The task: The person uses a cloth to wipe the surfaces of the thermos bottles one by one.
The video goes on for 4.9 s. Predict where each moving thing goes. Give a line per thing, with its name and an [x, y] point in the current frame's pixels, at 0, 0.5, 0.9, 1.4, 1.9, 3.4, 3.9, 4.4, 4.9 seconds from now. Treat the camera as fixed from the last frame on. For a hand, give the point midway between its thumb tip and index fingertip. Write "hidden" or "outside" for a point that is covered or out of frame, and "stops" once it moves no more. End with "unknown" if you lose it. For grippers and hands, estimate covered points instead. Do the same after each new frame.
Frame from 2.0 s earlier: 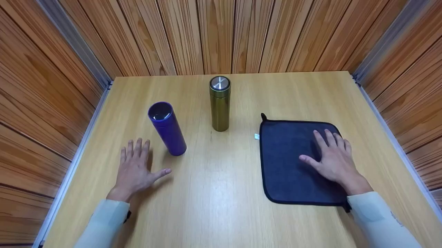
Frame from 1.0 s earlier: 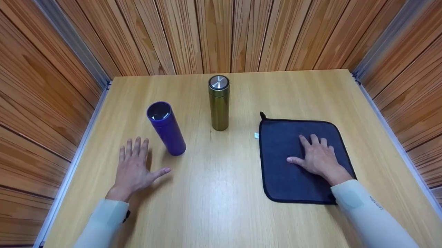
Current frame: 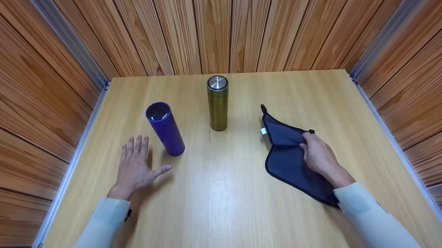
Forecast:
dark blue-gray cloth: [298, 156] [297, 154] [292, 153] [288, 152] [285, 152] [281, 152] [277, 151] [273, 151] [270, 150]
purple thermos bottle: [166, 130] [166, 130] [166, 130] [166, 130] [167, 130] [174, 132] [185, 135] [194, 137] [204, 139]
right hand: [305, 143] [309, 139] [306, 140] [301, 141] [299, 142] [295, 143] [291, 142] [288, 142] [285, 141]

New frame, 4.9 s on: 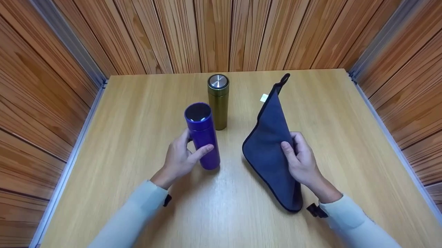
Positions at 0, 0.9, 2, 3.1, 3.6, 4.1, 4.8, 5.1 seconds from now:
dark blue-gray cloth: [271, 149] [261, 148] [248, 148] [247, 149] [249, 146] [247, 148] [244, 142] [243, 146]
purple thermos bottle: [204, 138] [219, 142] [229, 148] stops
left hand: [209, 136] [225, 140] [236, 147] [237, 148] [237, 146] [238, 144] [237, 150] [237, 149]
right hand: [286, 141] [274, 141] [252, 148] [253, 131] [254, 130] [253, 133] [247, 131] [249, 132]

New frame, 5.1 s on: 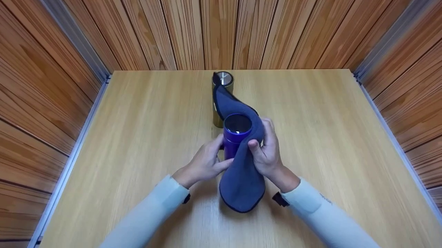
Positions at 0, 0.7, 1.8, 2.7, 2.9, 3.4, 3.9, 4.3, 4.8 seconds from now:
dark blue-gray cloth: [247, 144] [243, 150] [246, 154] [250, 149] [248, 154] [246, 157] [248, 156] [245, 153] [247, 156]
purple thermos bottle: [235, 148] [237, 146] [235, 144] [236, 148] [234, 144] [233, 142] [231, 138] [229, 133] [230, 135]
left hand: [240, 147] [242, 145] [240, 142] [241, 147] [240, 144] [240, 143] [237, 139] [235, 132] [235, 135]
right hand: [253, 131] [250, 138] [251, 138] [256, 131] [253, 133] [249, 137] [251, 135] [245, 140] [251, 136]

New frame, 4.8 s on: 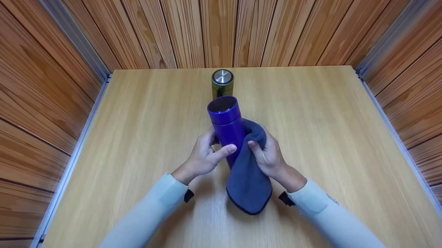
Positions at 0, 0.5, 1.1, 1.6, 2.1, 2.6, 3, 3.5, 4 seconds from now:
purple thermos bottle: [230, 134] [225, 128] [223, 127] [223, 129] [233, 140] [233, 145] [231, 140] [225, 137] [227, 136]
left hand: [236, 134] [231, 127] [228, 126] [228, 127] [239, 139] [241, 146] [236, 139] [229, 134] [232, 137]
right hand: [251, 134] [249, 140] [250, 137] [249, 139] [252, 132] [252, 124] [249, 127] [245, 134] [246, 131]

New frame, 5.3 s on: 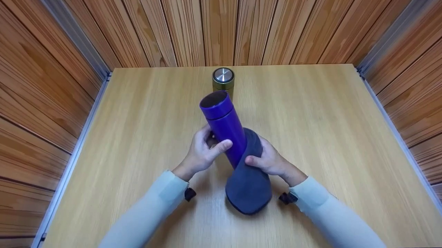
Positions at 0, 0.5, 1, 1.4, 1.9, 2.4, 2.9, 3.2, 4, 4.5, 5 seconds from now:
dark blue-gray cloth: [249, 163] [250, 161] [257, 164] [252, 155] [245, 141] [245, 129] [245, 125] [244, 125] [241, 128] [240, 128] [247, 125]
purple thermos bottle: [227, 130] [229, 132] [229, 139] [227, 134] [228, 131] [229, 130] [229, 126] [228, 126] [231, 130] [230, 130] [229, 124]
left hand: [232, 130] [233, 130] [227, 125] [225, 120] [227, 119] [226, 117] [226, 116] [223, 115] [225, 120] [225, 119] [219, 114]
right hand: [245, 146] [242, 150] [246, 154] [248, 143] [242, 141] [234, 130] [234, 129] [235, 132] [234, 129] [233, 126] [241, 126]

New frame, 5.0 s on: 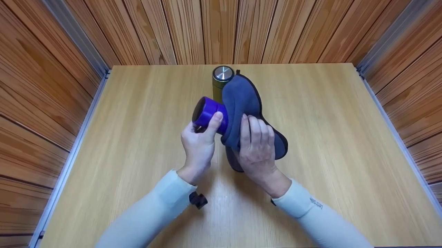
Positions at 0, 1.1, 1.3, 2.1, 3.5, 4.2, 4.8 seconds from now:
dark blue-gray cloth: [247, 123] [243, 128] [242, 129] [254, 131] [251, 134] [251, 148] [251, 147]
purple thermos bottle: [229, 123] [231, 128] [230, 128] [220, 120] [222, 122] [226, 127] [230, 136]
left hand: [218, 113] [224, 117] [225, 118] [207, 109] [209, 109] [222, 117] [239, 128]
right hand: [241, 125] [234, 128] [233, 128] [250, 134] [250, 138] [256, 137] [261, 131]

